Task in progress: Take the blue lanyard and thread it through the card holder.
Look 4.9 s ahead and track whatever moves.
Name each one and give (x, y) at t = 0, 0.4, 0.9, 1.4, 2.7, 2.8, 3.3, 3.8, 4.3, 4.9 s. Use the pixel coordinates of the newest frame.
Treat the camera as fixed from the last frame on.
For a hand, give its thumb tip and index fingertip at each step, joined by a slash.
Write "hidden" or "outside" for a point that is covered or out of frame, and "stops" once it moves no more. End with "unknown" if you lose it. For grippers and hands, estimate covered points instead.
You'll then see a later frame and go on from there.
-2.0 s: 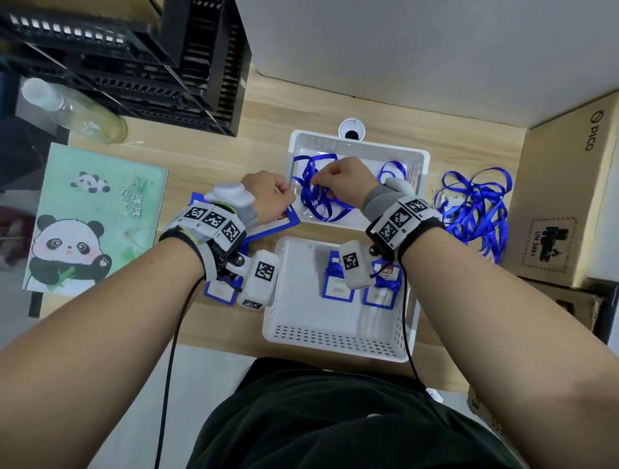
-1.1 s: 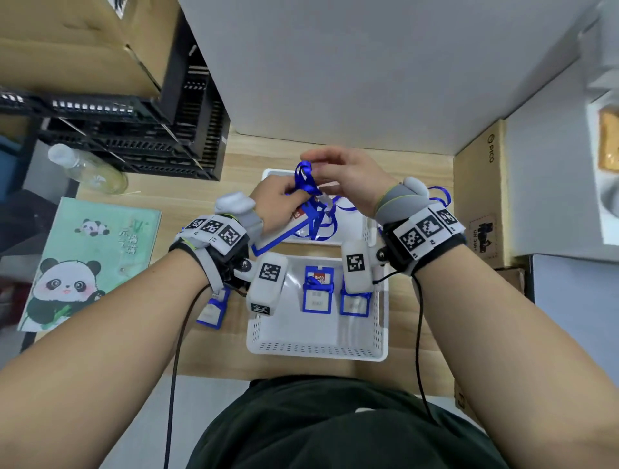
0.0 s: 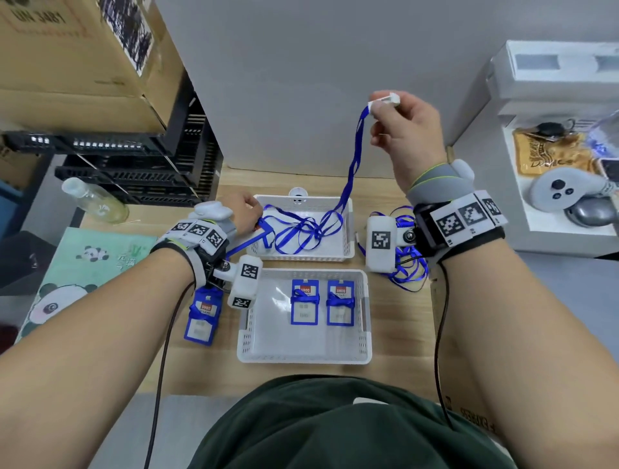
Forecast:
blue card holder: (248, 241) (286, 233) (291, 204) (293, 199) (291, 199) (290, 199) (290, 190) (292, 188) (295, 183) (298, 157)
blue lanyard: (352, 174) (319, 182) (374, 217) (364, 222) (357, 224) (356, 224) (346, 224) (343, 211) (337, 210) (305, 214)
left hand: (260, 204)/(258, 207) (319, 185)/(322, 181) (306, 163)/(309, 162) (310, 156)/(315, 149) (312, 163)/(314, 154) (313, 165)/(313, 157) (308, 153)/(283, 179) (309, 148)/(287, 181) (310, 141)/(291, 181) (289, 132)/(284, 147)
right hand: (374, 109)/(370, 104) (331, 126)/(323, 138) (321, 154)/(319, 173) (319, 163)/(329, 170) (313, 179)/(318, 185) (317, 180)/(319, 185) (322, 171)/(324, 184) (331, 164)/(328, 180) (346, 128)/(315, 168) (298, 189)/(285, 199)

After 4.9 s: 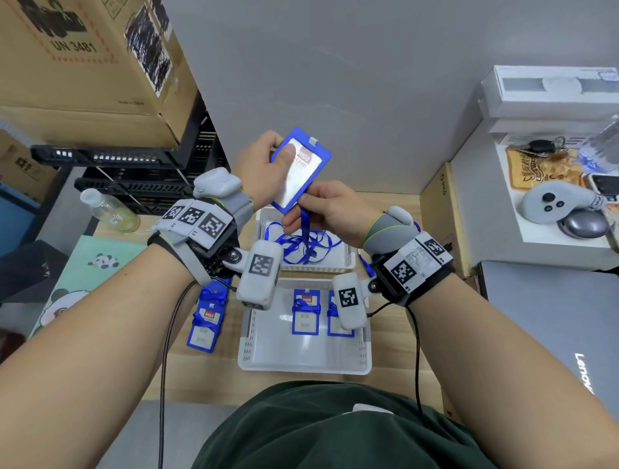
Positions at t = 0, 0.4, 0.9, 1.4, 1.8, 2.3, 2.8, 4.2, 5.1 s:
blue card holder: (300, 169) (300, 166) (299, 200) (316, 215) (325, 196) (316, 168) (290, 169) (313, 172) (297, 191)
blue lanyard: (306, 222) (319, 221) (332, 245) (312, 206) (321, 195) (311, 174) (292, 174) (312, 177) (305, 198)
left hand: (291, 147)/(287, 160) (311, 168)/(303, 143) (301, 208)/(301, 190) (320, 227)/(316, 216) (330, 207)/(327, 175) (321, 167)/(312, 168) (297, 168)/(287, 162) (322, 168)/(308, 169) (301, 189)/(291, 192)
right hand: (299, 199)/(287, 207) (302, 184)/(291, 207) (306, 170)/(309, 190) (316, 181)/(324, 186) (332, 187)/(334, 193) (310, 206)/(306, 187) (299, 187)/(303, 209) (323, 195)/(321, 199) (300, 180)/(306, 188)

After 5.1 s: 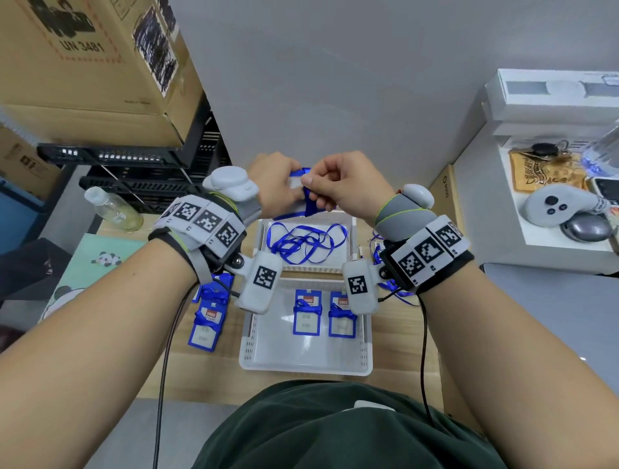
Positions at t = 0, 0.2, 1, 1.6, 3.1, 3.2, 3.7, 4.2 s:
blue card holder: (301, 191) (307, 198) (317, 192) (319, 199) (302, 209) (298, 211) (280, 225) (221, 249)
blue lanyard: (309, 198) (317, 198) (319, 186) (321, 197) (305, 204) (303, 206) (283, 215) (214, 246)
left hand: (305, 190)/(295, 193) (312, 207)/(311, 197) (313, 187)/(326, 188) (313, 189)/(322, 177) (309, 215)/(309, 204) (307, 218)/(306, 207) (291, 226)/(286, 216) (222, 255)/(219, 245)
right hand: (304, 181)/(310, 189) (310, 177)/(315, 186) (326, 183)/(328, 187) (326, 194)/(328, 200) (309, 192)/(310, 191) (311, 190)/(311, 189) (290, 191)/(292, 192) (243, 232)/(243, 234)

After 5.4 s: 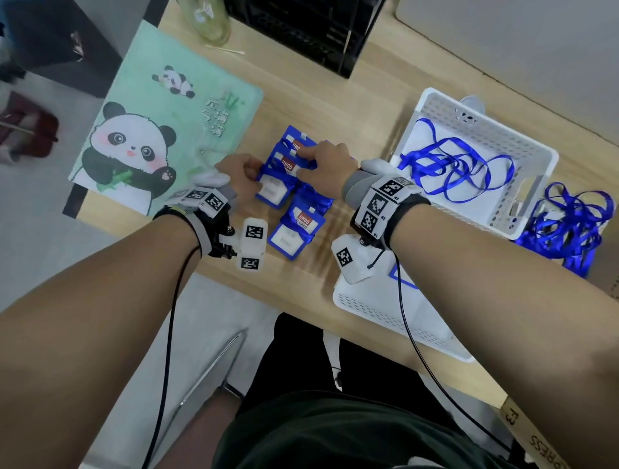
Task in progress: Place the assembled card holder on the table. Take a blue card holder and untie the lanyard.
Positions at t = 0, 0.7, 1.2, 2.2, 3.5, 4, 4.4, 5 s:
blue card holder: (279, 180) (275, 167) (275, 167) hidden hidden hidden hidden hidden
blue lanyard: (280, 172) (291, 178) (299, 184) hidden hidden hidden hidden hidden
blue card holder: (406, 251) (406, 251) (406, 257) (525, 212) outside outside outside outside
blue lanyard: hidden hidden (444, 268) outside outside outside outside outside
left hand: (257, 185)/(262, 169) (362, 177)/(365, 159) (419, 248)/(419, 239) outside/(590, 207) outside outside outside outside
right hand: (300, 162)/(300, 147) (407, 170)/(397, 170) (436, 264)/(428, 252) (609, 250)/outside outside outside outside outside

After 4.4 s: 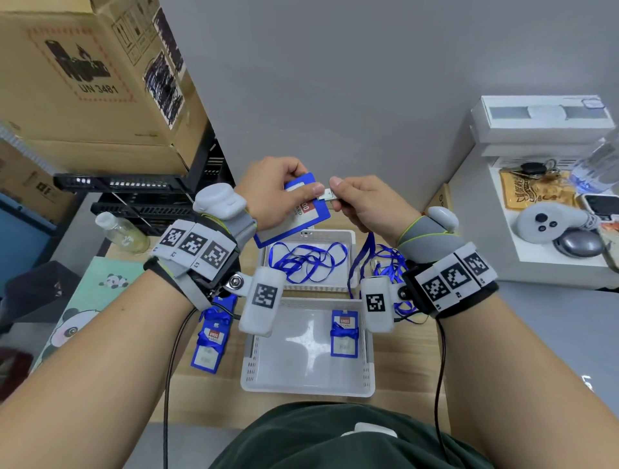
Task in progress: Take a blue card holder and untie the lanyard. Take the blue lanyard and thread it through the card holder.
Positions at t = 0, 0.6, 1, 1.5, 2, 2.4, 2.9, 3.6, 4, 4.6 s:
blue card holder: (294, 213) (297, 214) (300, 228) (301, 253) (300, 259) (295, 254) (265, 270) (247, 273) stops
blue lanyard: (363, 253) (368, 261) (426, 220) (390, 265) (387, 264) (374, 255) stops
left hand: (324, 184)/(307, 188) (330, 186)/(309, 188) (330, 204)/(310, 206) (331, 235)/(313, 237) (323, 248)/(308, 250) (315, 241)/(300, 246) (281, 254)/(267, 261) (262, 255)/(248, 263) stops
right hand: (332, 176)/(337, 207) (337, 176)/(337, 202) (395, 140)/(395, 160) (391, 247)/(399, 246) (384, 268)/(382, 268) (353, 238)/(350, 245) (311, 256)/(304, 260) (278, 271)/(268, 272) (275, 281)/(266, 286) (271, 290)/(272, 291)

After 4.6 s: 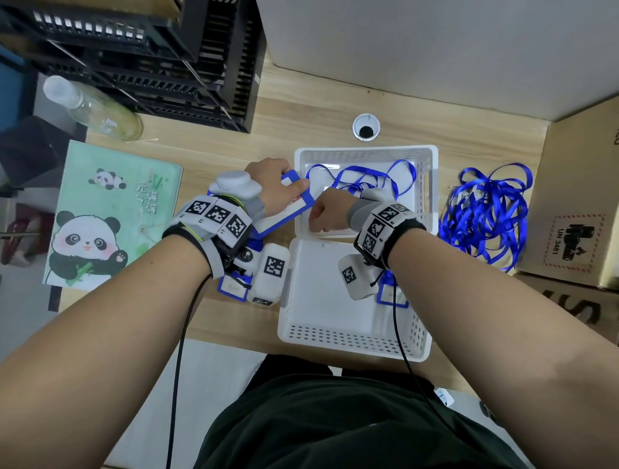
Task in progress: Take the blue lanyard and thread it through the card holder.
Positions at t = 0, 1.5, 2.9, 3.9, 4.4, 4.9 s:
blue card holder: (284, 207) (435, 222) (422, 216) (403, 207) (435, 199) (461, 190)
blue lanyard: (358, 180) outside hidden hidden hidden outside
left hand: (306, 176)/(288, 184) (546, 135)/(509, 167) (514, 145)/(484, 170) (487, 142)/(449, 160) (521, 109)/(439, 182) (527, 95)/(444, 186)
right hand: (315, 226)/(316, 229) (544, 138)/(500, 136) (540, 148)/(538, 207) (481, 191)/(486, 219) (549, 138)/(537, 199) (568, 132)/(548, 191)

